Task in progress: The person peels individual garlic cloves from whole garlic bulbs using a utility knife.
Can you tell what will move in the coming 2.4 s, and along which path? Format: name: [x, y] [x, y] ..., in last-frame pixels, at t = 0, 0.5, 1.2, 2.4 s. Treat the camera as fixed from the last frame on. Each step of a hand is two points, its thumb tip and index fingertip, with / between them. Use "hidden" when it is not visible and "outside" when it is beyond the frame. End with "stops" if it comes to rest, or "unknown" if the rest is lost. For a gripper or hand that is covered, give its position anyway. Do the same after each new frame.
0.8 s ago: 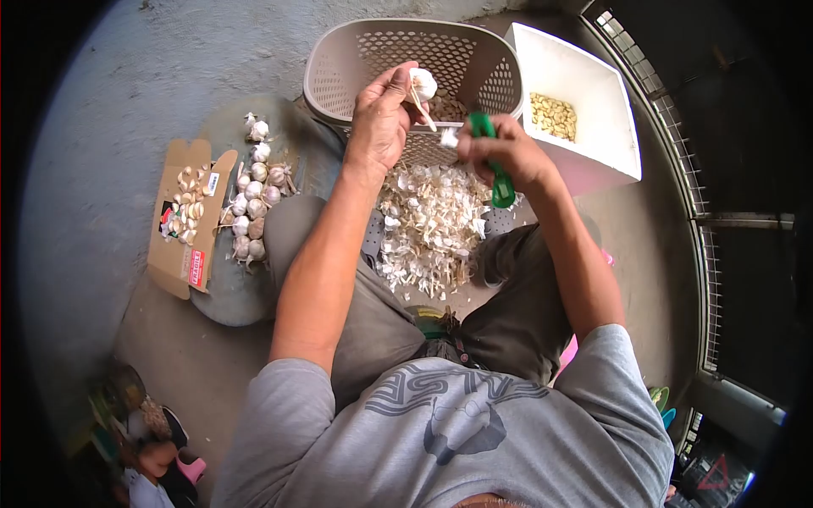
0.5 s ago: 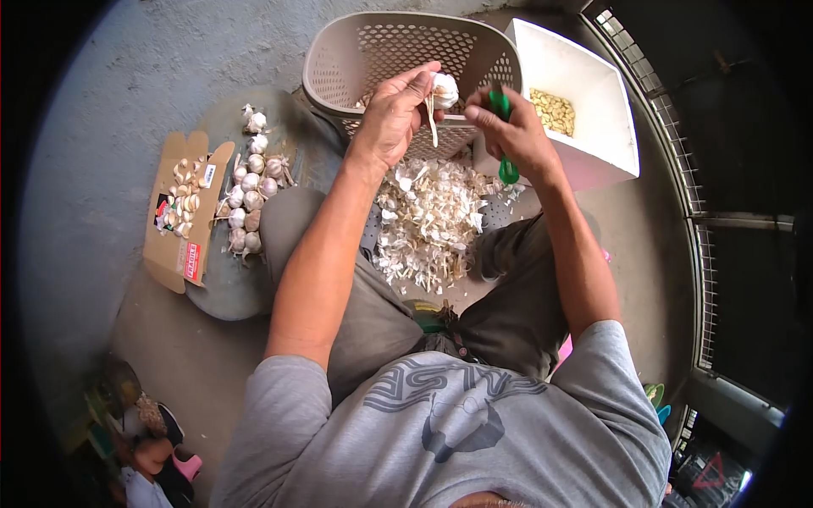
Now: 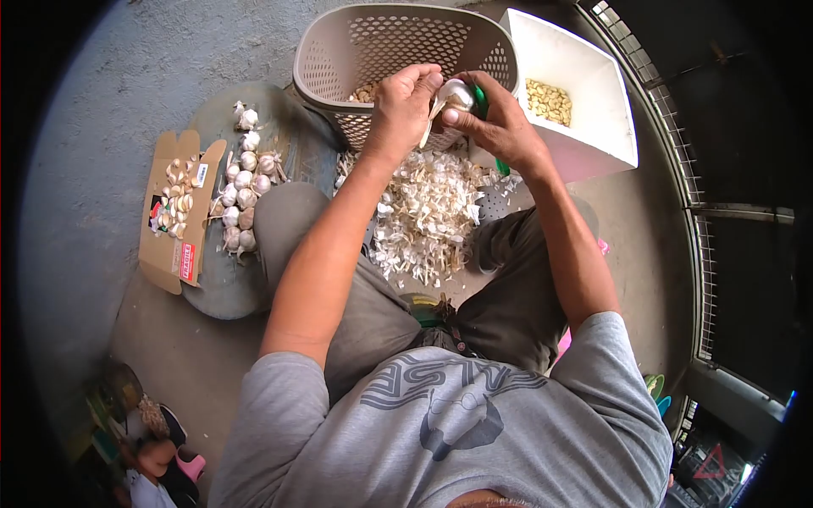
white garlic bulb with stem: [456, 97] [465, 94] [470, 94] [472, 114]
green utility knife: [489, 123] [497, 120] [502, 119] [507, 131]
left hand: [439, 71]/[440, 69] [443, 95]/[443, 110] [450, 114]/[454, 116] [438, 150]/[431, 135]
right hand: [443, 115]/[454, 85] [454, 111]/[463, 79] [458, 115]/[463, 78] [475, 128]/[463, 97]

